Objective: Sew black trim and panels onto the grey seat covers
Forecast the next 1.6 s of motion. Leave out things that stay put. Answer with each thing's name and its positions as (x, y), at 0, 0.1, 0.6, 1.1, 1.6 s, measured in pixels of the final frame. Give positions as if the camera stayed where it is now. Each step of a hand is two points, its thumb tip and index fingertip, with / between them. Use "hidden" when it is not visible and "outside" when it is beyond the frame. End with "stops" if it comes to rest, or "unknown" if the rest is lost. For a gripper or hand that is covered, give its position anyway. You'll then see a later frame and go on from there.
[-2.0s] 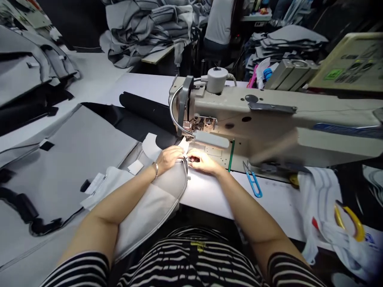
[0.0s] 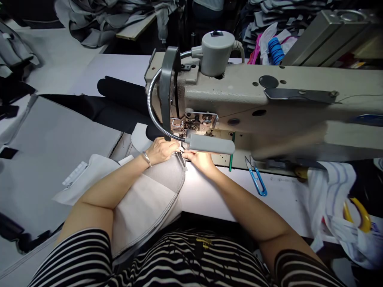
grey seat cover with black panels: (75, 159) (76, 157) (83, 136) (81, 127) (66, 150)
left hand: (177, 147)/(176, 149) (177, 147)/(177, 148) (178, 145)/(178, 150) (183, 155)/(181, 149) (178, 165)/(181, 152)

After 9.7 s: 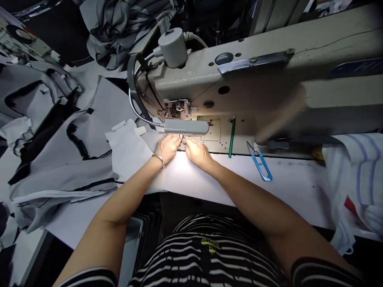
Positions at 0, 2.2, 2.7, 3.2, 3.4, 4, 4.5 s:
left hand: (177, 143)/(179, 143) (179, 139)/(181, 135) (177, 133)/(179, 133) (176, 138)/(179, 139) (176, 138)/(179, 141) (177, 138)/(178, 141) (177, 134)/(177, 138)
right hand: (185, 148)/(180, 149) (190, 141)/(187, 140) (190, 140)/(183, 138) stops

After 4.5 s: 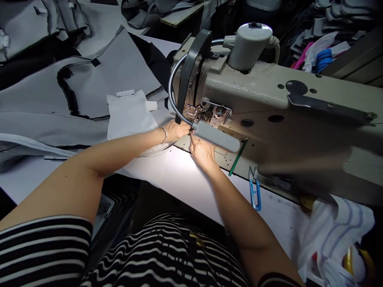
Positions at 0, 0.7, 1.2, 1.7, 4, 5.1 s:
grey seat cover with black panels: (103, 97) (102, 96) (99, 97) (89, 101) (88, 99) (96, 97)
left hand: (186, 131)/(184, 135) (185, 129)/(186, 132) (186, 128)/(187, 131) (176, 133)/(178, 136) (167, 126)/(165, 129) (153, 131)/(161, 137)

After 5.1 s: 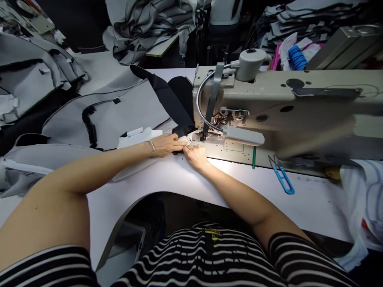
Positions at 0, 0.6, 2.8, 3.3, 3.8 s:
grey seat cover with black panels: (117, 132) (113, 135) (128, 155) (128, 155) (123, 153)
left hand: (171, 148)/(179, 151) (187, 141)/(189, 143) (203, 141)/(204, 142) (203, 144)/(204, 146) (177, 114)/(177, 114)
right hand: (186, 150)/(183, 151) (194, 141)/(193, 142) unknown

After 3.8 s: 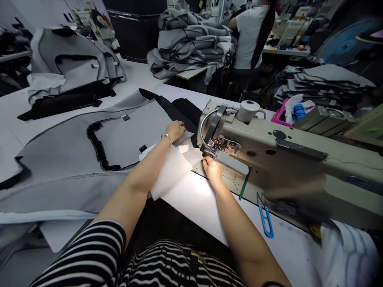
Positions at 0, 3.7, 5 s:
grey seat cover with black panels: (129, 147) (138, 146) (137, 155)
left hand: (185, 129)/(185, 129) (188, 157)/(196, 155) (196, 165)/(195, 167)

